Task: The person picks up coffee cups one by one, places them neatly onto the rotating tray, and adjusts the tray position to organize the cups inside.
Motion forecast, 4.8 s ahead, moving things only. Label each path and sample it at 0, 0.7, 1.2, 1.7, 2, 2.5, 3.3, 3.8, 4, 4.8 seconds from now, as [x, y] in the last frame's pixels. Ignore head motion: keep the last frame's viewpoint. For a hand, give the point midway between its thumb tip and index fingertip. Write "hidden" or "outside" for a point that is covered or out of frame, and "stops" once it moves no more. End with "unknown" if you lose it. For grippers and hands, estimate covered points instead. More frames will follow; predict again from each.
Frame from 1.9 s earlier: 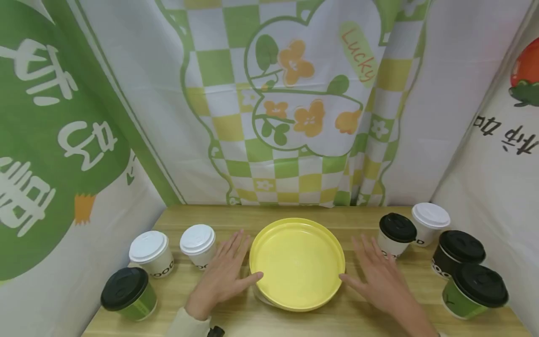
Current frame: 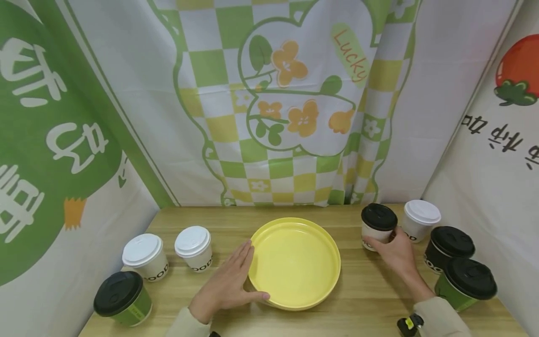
white cup with black lid: [377, 227] [336, 224] [298, 242] [276, 254] [266, 259] [266, 260] [264, 261] [264, 261] [264, 259] [262, 252]
right hand: [364, 229] [322, 225] [287, 244] [266, 257] [257, 262] [256, 263] [287, 256] [338, 250] [362, 246] [458, 252]

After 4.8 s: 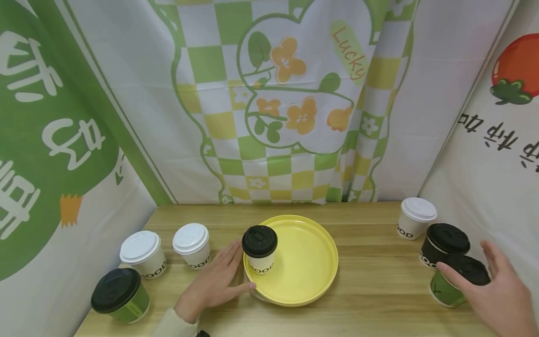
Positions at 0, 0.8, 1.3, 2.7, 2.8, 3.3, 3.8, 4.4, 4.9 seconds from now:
white cup with black lid: [260, 249] [260, 246] [260, 244] [265, 230] stops
green cup with black lid: [457, 280] [458, 280] [459, 281] [366, 253] [353, 251] [312, 264] [310, 263] [284, 256] [271, 266]
right hand: [454, 249] [447, 272] [444, 279] [355, 248] [344, 245] [305, 256] [301, 269] [276, 256] [264, 264]

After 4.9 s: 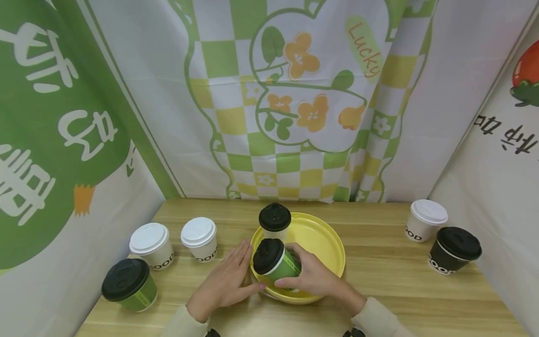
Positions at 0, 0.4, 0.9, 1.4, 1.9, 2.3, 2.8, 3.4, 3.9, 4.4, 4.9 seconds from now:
white cup with black lid: [275, 225] [275, 225] [275, 225] [275, 225] [275, 225] [275, 225] [275, 225] [275, 225] [281, 222] [283, 221] [287, 220]
green cup with black lid: [277, 263] [285, 262] [284, 260] [271, 256] [268, 253] [269, 254] [268, 253] [268, 253] [267, 248] [267, 245] [266, 242]
right hand: [270, 261] [277, 261] [277, 260] [260, 257] [258, 254] [267, 257] [314, 244] [374, 256] [420, 270] [439, 266] [432, 259]

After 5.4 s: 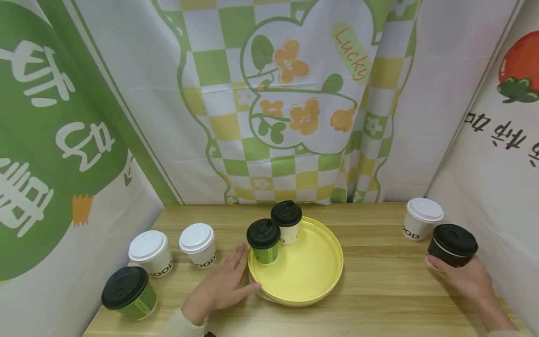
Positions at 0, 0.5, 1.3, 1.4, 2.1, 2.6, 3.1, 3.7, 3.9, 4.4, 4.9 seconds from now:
black cup with black lid: [451, 247] [445, 246] [409, 237] [403, 236] [359, 235] [322, 241] [292, 258] [280, 268] stops
right hand: [430, 249] [427, 245] [391, 238] [384, 237] [343, 238] [307, 247] [279, 265] [267, 273] [267, 272] [267, 271] [290, 261]

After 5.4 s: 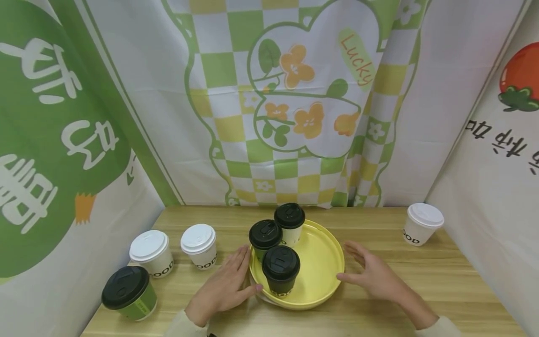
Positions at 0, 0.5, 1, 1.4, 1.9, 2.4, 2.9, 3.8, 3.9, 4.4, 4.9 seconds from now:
white cup with black lid: [290, 225] [290, 225] [292, 224] [296, 225] [299, 225] [310, 228] [315, 231] stops
green cup with black lid: [265, 242] [265, 242] [266, 238] [268, 234] [270, 233] [279, 227] [285, 225] stops
black cup with black lid: [281, 270] [281, 270] [277, 268] [274, 265] [272, 263] [267, 252] [266, 247] stops
white cup with white lid: [422, 225] [422, 225] [422, 225] [422, 225] [422, 224] [422, 224] [422, 224] [389, 224] [382, 227] [340, 244] [307, 255]
right hand: [332, 254] [380, 253] [403, 252] [413, 248] [408, 232] [405, 229] [405, 225] [373, 227] [367, 229] [326, 248] [294, 256]

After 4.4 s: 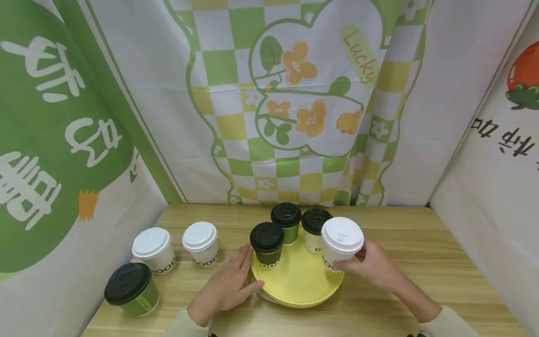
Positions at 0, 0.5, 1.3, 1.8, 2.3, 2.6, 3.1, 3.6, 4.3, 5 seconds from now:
white cup with black lid: [316, 229] [316, 229] [316, 229] [316, 229] [316, 229] [316, 229] [316, 229] [320, 231] [325, 236] [328, 241]
green cup with black lid: [286, 223] [286, 223] [286, 223] [286, 223] [286, 223] [286, 223] [286, 223] [289, 221] [296, 220] [304, 219]
black cup with black lid: [268, 244] [268, 244] [268, 244] [268, 244] [268, 244] [268, 244] [268, 244] [266, 241] [269, 235] [273, 230]
white cup with white lid: [341, 243] [308, 254] [299, 251] [298, 250] stops
right hand: [328, 247] [296, 255] [288, 251] [286, 250] [315, 249] [328, 246] [325, 254] [324, 256] [320, 263] [323, 254]

